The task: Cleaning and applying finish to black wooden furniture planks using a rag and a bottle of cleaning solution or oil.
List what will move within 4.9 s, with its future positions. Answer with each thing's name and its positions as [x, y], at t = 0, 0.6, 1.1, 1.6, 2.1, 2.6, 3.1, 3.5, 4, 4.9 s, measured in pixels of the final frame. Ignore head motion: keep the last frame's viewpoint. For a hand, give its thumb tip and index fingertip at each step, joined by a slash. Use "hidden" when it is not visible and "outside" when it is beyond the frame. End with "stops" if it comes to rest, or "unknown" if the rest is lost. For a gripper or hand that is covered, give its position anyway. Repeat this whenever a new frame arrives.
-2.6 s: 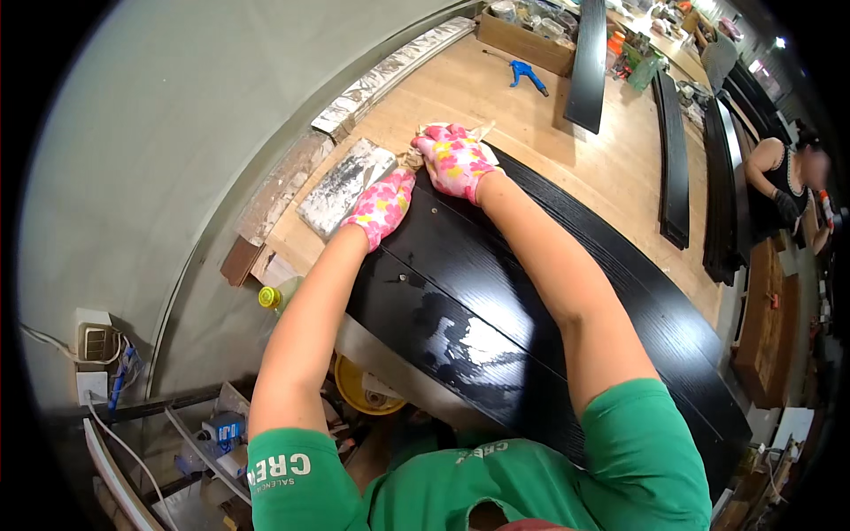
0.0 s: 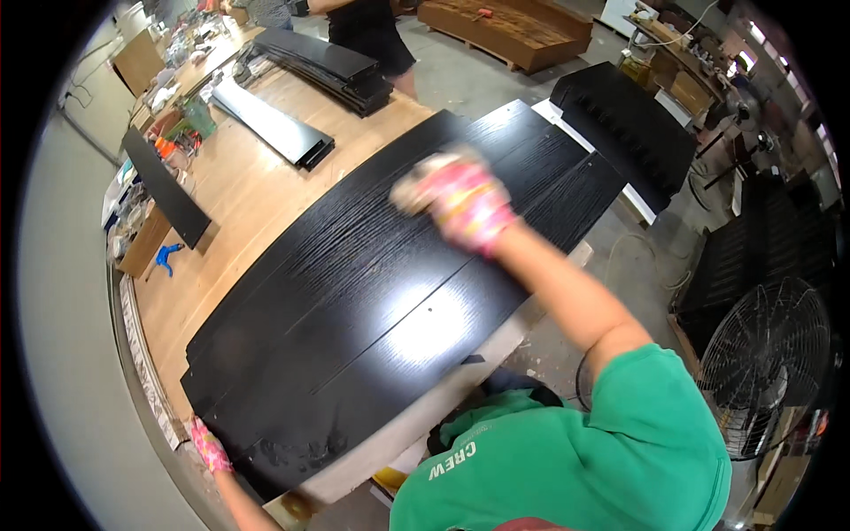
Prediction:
crumpled beige rag: [422, 186] [503, 113] [407, 291] [482, 211] [326, 395] [356, 391] [284, 413] [214, 435] [281, 372] [212, 439]
left hand: [195, 418]/[191, 412] [191, 421]/[186, 413] [195, 411]/[192, 403] [226, 425]/[218, 417] [452, 380]/[442, 359] [464, 361]/[455, 339] [461, 373]/[446, 350] [451, 377]/[433, 354] [407, 372]/[384, 360] [309, 367]/[296, 355]
right hand: [438, 199]/[424, 192] [509, 117]/[494, 113] [410, 315]/[398, 303] [497, 230]/[477, 210] [372, 395]/[347, 419] [407, 387]/[384, 416] [324, 416]/[300, 437] [234, 431]/[218, 442] [296, 360]/[270, 368] [219, 441]/[212, 447]

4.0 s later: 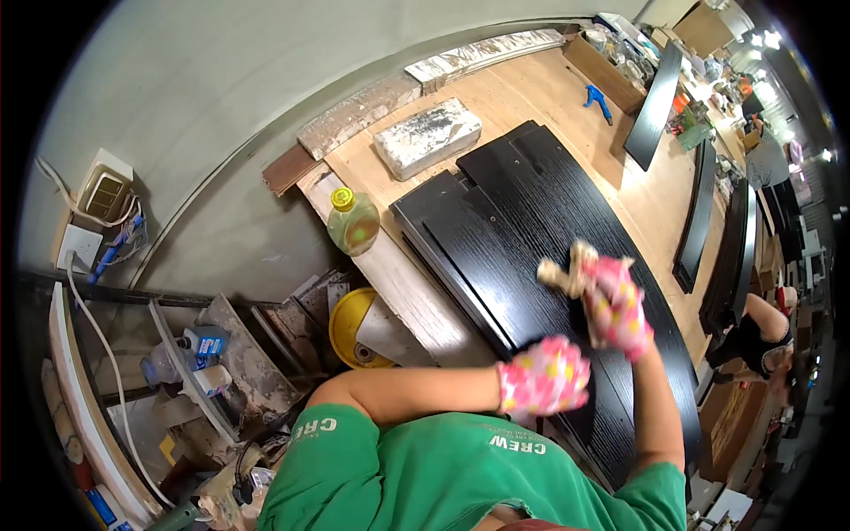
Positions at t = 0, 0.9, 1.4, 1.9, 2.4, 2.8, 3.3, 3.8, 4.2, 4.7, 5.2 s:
crumpled beige rag: [575, 275] [460, 143] [649, 388] [575, 300] [577, 372] [649, 471] [657, 467] stops
plastic bottle with yellow cap: [352, 222] [352, 222] [352, 222] [352, 222] [352, 222] [352, 222] [352, 222] [352, 222] [598, 309] [630, 374] [636, 371]
left hand: [572, 400]/[577, 375] [578, 306]/[583, 288] [563, 299]/[556, 280] [519, 190]/[519, 151] [500, 175]/[503, 142] [503, 175]/[506, 143] [361, 180]/[334, 143] [339, 207]/[315, 191] [572, 300]/[618, 281] [618, 381]/[646, 387] [623, 384]/[649, 388]
right hand: [588, 295]/[584, 267] [457, 153]/[446, 139] [642, 407]/[650, 390] [553, 308]/[539, 306] [594, 418]/[600, 416] [640, 475]/[650, 472] [649, 474]/[662, 468] [647, 480]/[659, 472] [644, 470]/[658, 465] stops

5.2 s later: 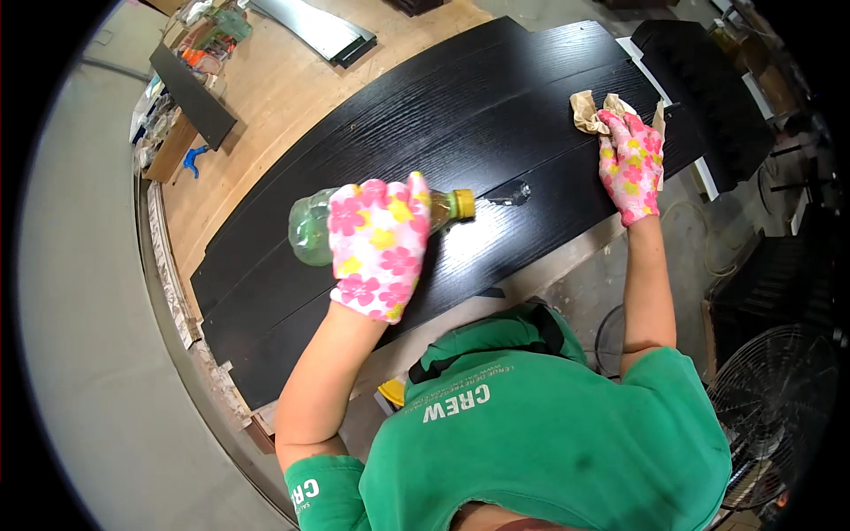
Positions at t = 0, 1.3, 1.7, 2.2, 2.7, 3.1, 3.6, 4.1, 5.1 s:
crumpled beige rag: [603, 114] [510, 162] [533, 161] [514, 161] [499, 171] [468, 205] [547, 165] [482, 193] [566, 165]
plastic bottle with yellow cap: [369, 222] [254, 195] stops
left hand: [397, 229]/[413, 180] [333, 295]/[302, 263] unknown
right hand: [608, 137]/[603, 112] [501, 190]/[496, 186] [530, 185]/[536, 186] [514, 190]/[519, 191] [495, 206]/[496, 190] [476, 227]/[481, 220] [533, 187]/[537, 187] [494, 216]/[494, 210] [549, 184]/[554, 179]

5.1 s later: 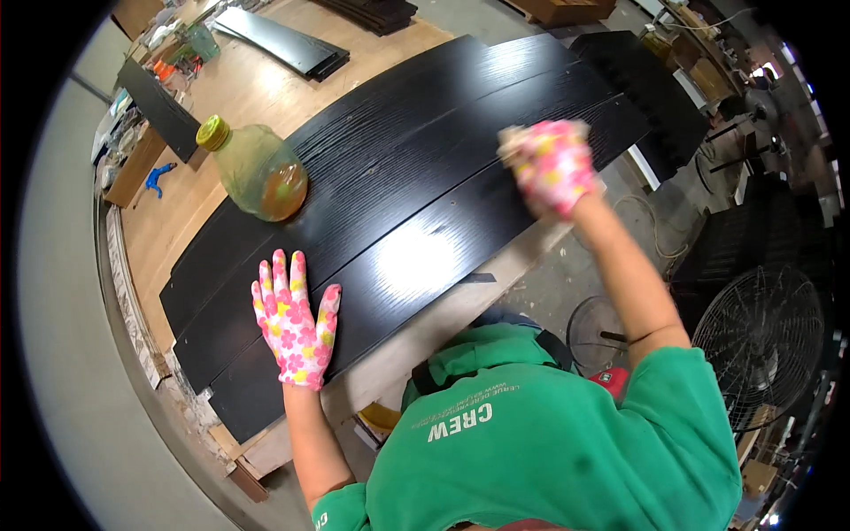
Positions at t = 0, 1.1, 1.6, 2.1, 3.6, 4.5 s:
crumpled beige rag: [525, 149] [508, 124] [423, 160] [574, 74] [474, 72] [295, 290]
left hand: [332, 288]/[296, 257] [310, 307]/[282, 273] [311, 310]/[284, 275] [312, 310]/[293, 275] [327, 278]/[298, 253] [330, 352]/[309, 342]
right hand: [512, 168]/[517, 163] [499, 138]/[494, 139] [458, 141]/[445, 153] [574, 65]/[579, 66] [468, 87]/[462, 73] [334, 293]/[304, 302]

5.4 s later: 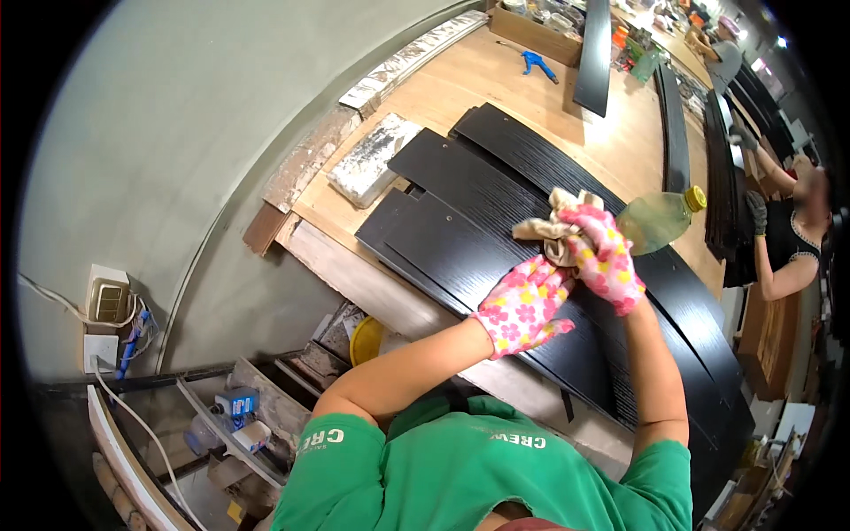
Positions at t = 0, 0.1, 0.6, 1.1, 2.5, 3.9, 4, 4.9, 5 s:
crumpled beige rag: [558, 226] [542, 198] [435, 156] [678, 361] [667, 276] [678, 314] [698, 338] [579, 266] [603, 274]
left hand: [570, 325]/[573, 279] [573, 327]/[573, 280] [565, 328]/[570, 295] [612, 236]/[593, 148] [532, 260]/[540, 238] [580, 258]/[569, 244] [570, 242]/[566, 231] [528, 171]/[525, 145] [513, 166]/[509, 139]
right hand: [572, 242]/[564, 216] [557, 229]/[544, 206] [440, 188]/[428, 173] [674, 376]/[676, 360] [669, 292]/[668, 274] [675, 328]/[675, 312] [695, 350]/[699, 337] [569, 286]/[573, 290] [595, 285]/[586, 287]

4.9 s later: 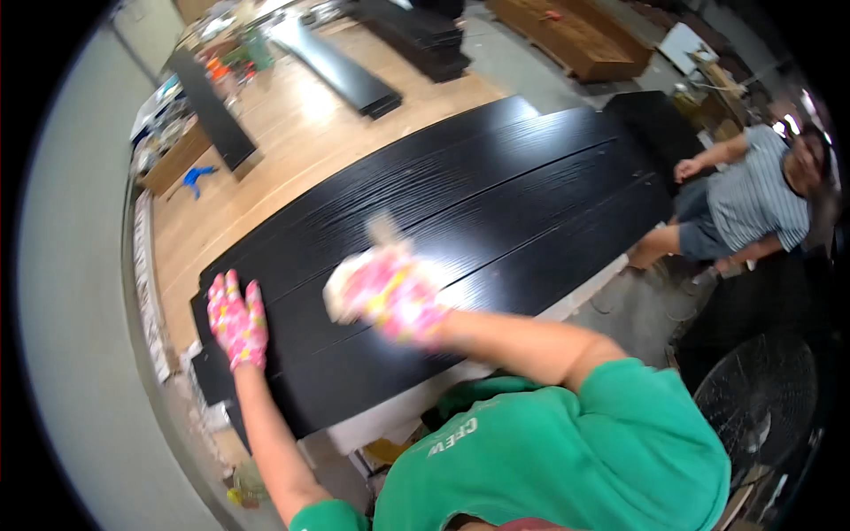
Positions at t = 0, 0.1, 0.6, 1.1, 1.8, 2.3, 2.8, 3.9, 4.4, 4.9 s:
crumpled beige rag: [359, 272] [368, 263] [442, 207] [492, 138] [511, 136] [508, 136] [508, 139] [584, 135] [609, 183] [431, 329]
left hand: [250, 288]/[229, 276] [241, 301]/[221, 288] [235, 313]/[215, 298] [236, 314]/[216, 298] unknown
right hand: [371, 293]/[380, 288] [370, 281]/[375, 284] [450, 222]/[434, 203] [499, 160]/[495, 143] [522, 148]/[519, 133] [512, 126]/[500, 124] [517, 138]/[504, 139] [577, 140]/[579, 137] [608, 196]/[604, 182] [454, 356]/[436, 342]

